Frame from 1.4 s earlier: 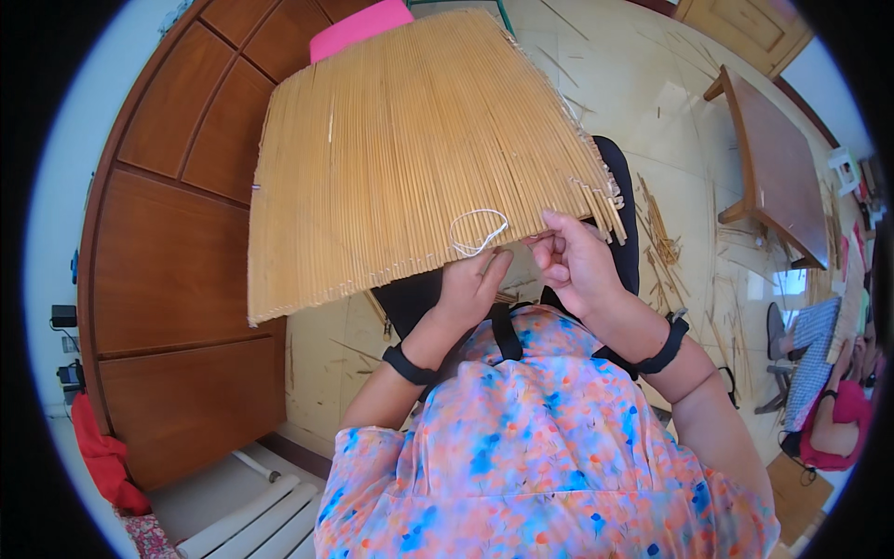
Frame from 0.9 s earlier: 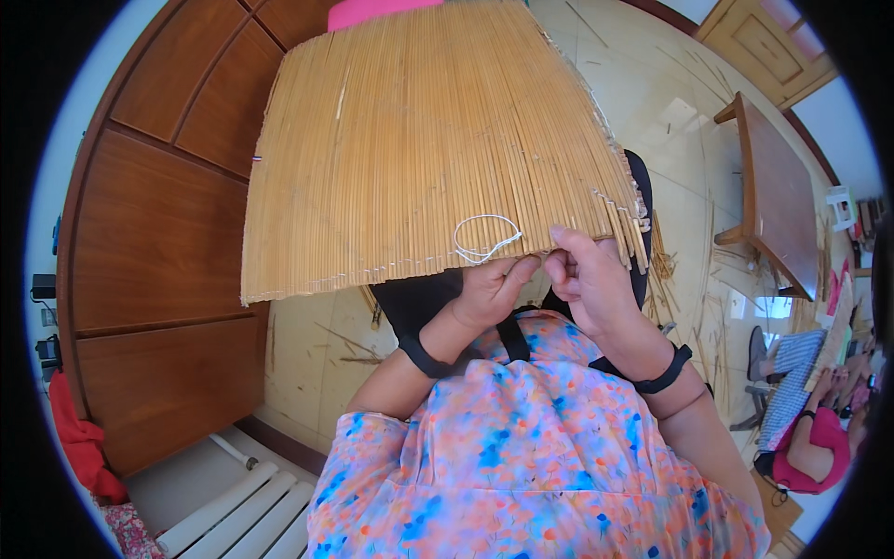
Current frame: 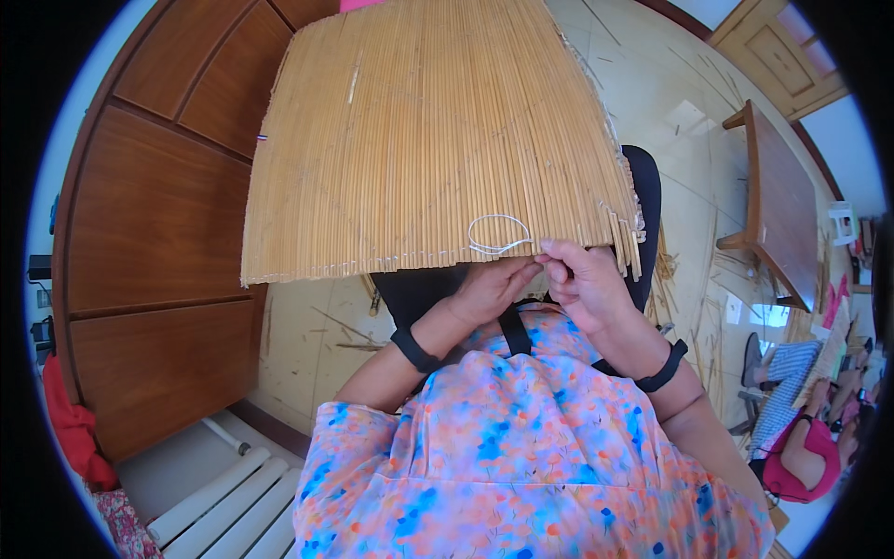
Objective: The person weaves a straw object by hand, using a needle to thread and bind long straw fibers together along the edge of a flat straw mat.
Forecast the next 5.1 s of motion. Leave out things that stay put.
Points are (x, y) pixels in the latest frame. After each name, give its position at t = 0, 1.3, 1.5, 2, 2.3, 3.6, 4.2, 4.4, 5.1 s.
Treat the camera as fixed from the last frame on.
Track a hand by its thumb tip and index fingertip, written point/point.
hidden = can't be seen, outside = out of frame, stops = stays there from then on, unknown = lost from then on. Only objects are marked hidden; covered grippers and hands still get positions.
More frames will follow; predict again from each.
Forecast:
needle with white thread: (500, 238) (514, 286) (519, 284) (533, 269) (529, 275) (502, 300) (502, 287) (502, 293) (496, 288)
left hand: (534, 269)/(540, 255) (503, 309)/(485, 314) (514, 314)/(497, 316) (535, 298)/(536, 281) (524, 282)/(525, 275) (503, 283)/(500, 279) (496, 285)/(494, 288) (487, 314)/(489, 312) (480, 308)/(485, 306)
right hand: (544, 241)/(542, 257) (533, 265)/(527, 276) (526, 294)/(522, 293) (545, 281)/(542, 291) (538, 279)/(535, 290) (541, 236)/(546, 241) (546, 231)/(549, 237) (548, 244)/(553, 253) (565, 225)/(552, 204)

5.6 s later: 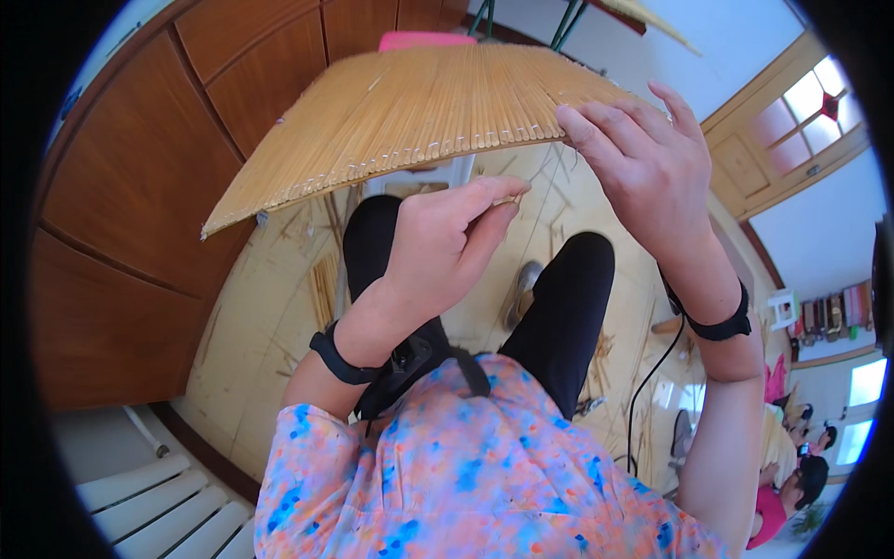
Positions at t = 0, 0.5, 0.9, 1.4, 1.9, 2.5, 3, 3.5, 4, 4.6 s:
flat straw mat: (426, 106) (388, 48) outside outside outside outside outside outside outside (386, 2)
needle with white thread: (511, 200) (546, 15) outside outside outside outside outside outside outside outside
left hand: (501, 208)/(522, 188) (509, 54)/(522, 27) (527, 28)/outside (544, 3)/outside (544, 1)/outside (545, 8)/outside unknown
right hand: (589, 140)/(571, 112) outside outside outside outside outside outside outside outside outside

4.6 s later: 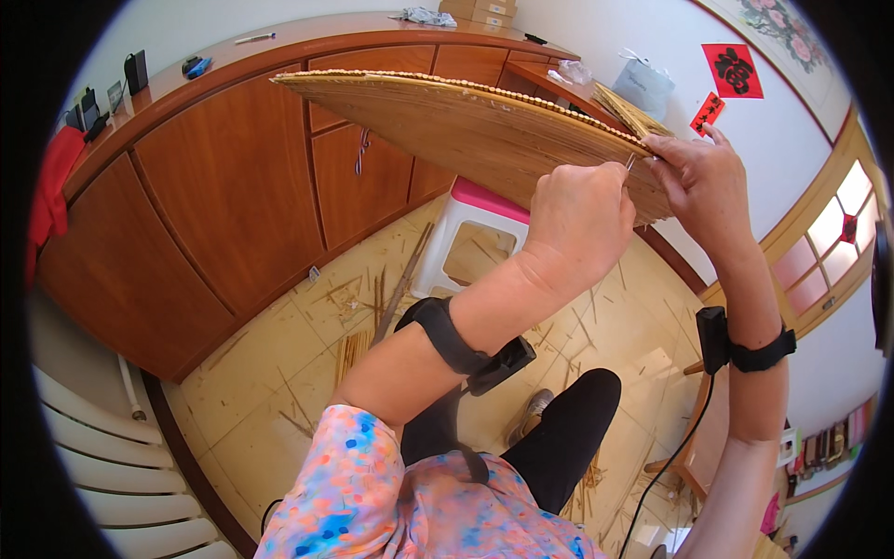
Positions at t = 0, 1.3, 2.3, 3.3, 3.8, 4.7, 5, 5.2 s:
flat straw mat: (489, 137) (485, 309) (495, 316) (490, 320) (489, 321) (500, 314) (510, 309) (516, 304)
needle with white thread: (630, 164) (523, 419) hidden hidden hidden hidden hidden hidden
left hand: (616, 195)/(616, 183) (508, 418)/(515, 416) (509, 421)/(515, 418) (508, 421)/(514, 419) (506, 424)/(510, 421) (461, 427)/(470, 422) (506, 395)/(514, 385) (522, 395)/(530, 386)
right hand: (656, 159)/(649, 141) (544, 424)/(531, 434) (534, 406)/(526, 414) (530, 414)/(523, 421) (531, 413)/(523, 422) (526, 405)/(517, 413) (522, 400)/(514, 413) (516, 405)/(508, 416)

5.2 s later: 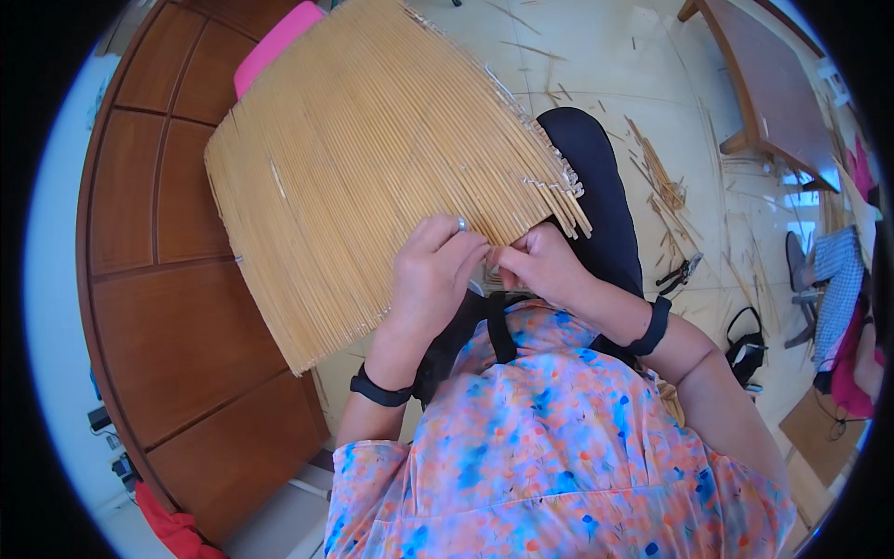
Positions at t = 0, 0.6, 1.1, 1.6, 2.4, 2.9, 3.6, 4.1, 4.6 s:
flat straw mat: (380, 162) (399, 161) (398, 167) (401, 163) (393, 170) (385, 176) (396, 166) (400, 170) (404, 171)
needle with white thread: hidden (491, 268) hidden hidden (449, 213) (429, 185) (437, 201) (479, 247) (479, 248)
left hand: (480, 252)/(477, 238) (487, 253)/(486, 244) (496, 249)/(491, 242) (491, 250)/(489, 245) (401, 181)/(419, 166) (387, 149)/(408, 135) (403, 189)/(410, 178) (439, 273)/(460, 249) (439, 278)/(457, 252)
right hand: (491, 257)/(495, 273) (492, 261)/(495, 279) (493, 261)/(498, 281) (492, 259)/(494, 281) (497, 256)/(508, 287) (498, 253)/(509, 285) (496, 257)/(507, 283) (496, 258)/(501, 277) (496, 259)/(500, 275)

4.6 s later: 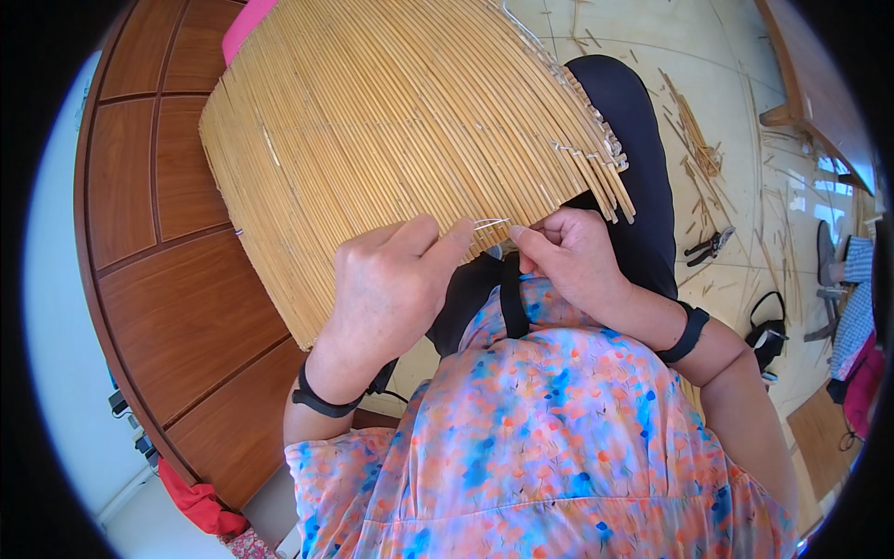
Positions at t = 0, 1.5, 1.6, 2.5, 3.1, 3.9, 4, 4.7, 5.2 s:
flat straw mat: (391, 134) (393, 128) (392, 128) (393, 127) (396, 125) (386, 135) (386, 135) (368, 147) (367, 152)
needle with white thread: (487, 224) (507, 227) (506, 228) hidden hidden (522, 223) (478, 222) (493, 213) (508, 219)
left hand: (440, 258)/(460, 228) (465, 253)/(471, 236) (465, 252)/(470, 236) (490, 246)/(487, 243) (502, 241)/(500, 234) (490, 253)/(494, 221) (502, 315)/(505, 307) (536, 209)/(530, 180) (551, 215)/(553, 193)
right hand: (509, 232)/(514, 249) (508, 231)/(506, 251) (508, 231)/(506, 251) (510, 231)/(501, 247) (509, 229)/(503, 249) (544, 227)/(523, 237) (556, 228)/(534, 225) (534, 195)/(549, 220) (527, 214)/(542, 222)

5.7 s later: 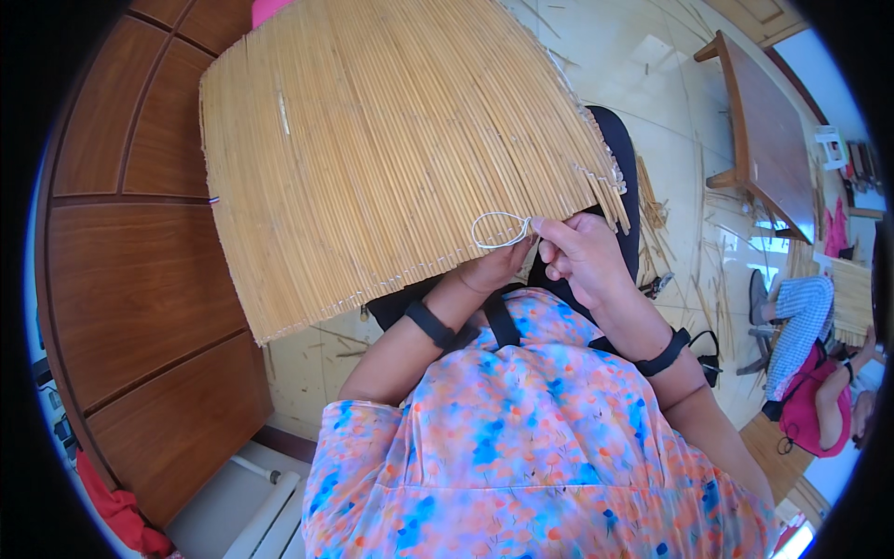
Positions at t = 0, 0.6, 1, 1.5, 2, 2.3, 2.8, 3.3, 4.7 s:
flat straw mat: (394, 140) (403, 132) (406, 131) (406, 131) (409, 128) (407, 132) (404, 139) (396, 136) (198, 76)
needle with white thread: (501, 231) (531, 212) (532, 260) (542, 283) (515, 267) (508, 262) (525, 247) (549, 227) hidden
left hand: (532, 234)/(540, 214) (528, 240)/(525, 221) (520, 286)/(505, 285) (533, 289)/(536, 282) (513, 257)/(513, 253) (502, 245)/(504, 236) (514, 226)/(517, 215) (486, 235)/(493, 244) (162, 61)/(176, 23)
right hand: (536, 219)/(543, 237) (541, 205)/(543, 223) (535, 240)/(530, 249) (536, 256)/(535, 275) (550, 215)/(544, 228) (543, 210)/(541, 229) (536, 216)/(532, 231) (548, 241)/(551, 235) unknown

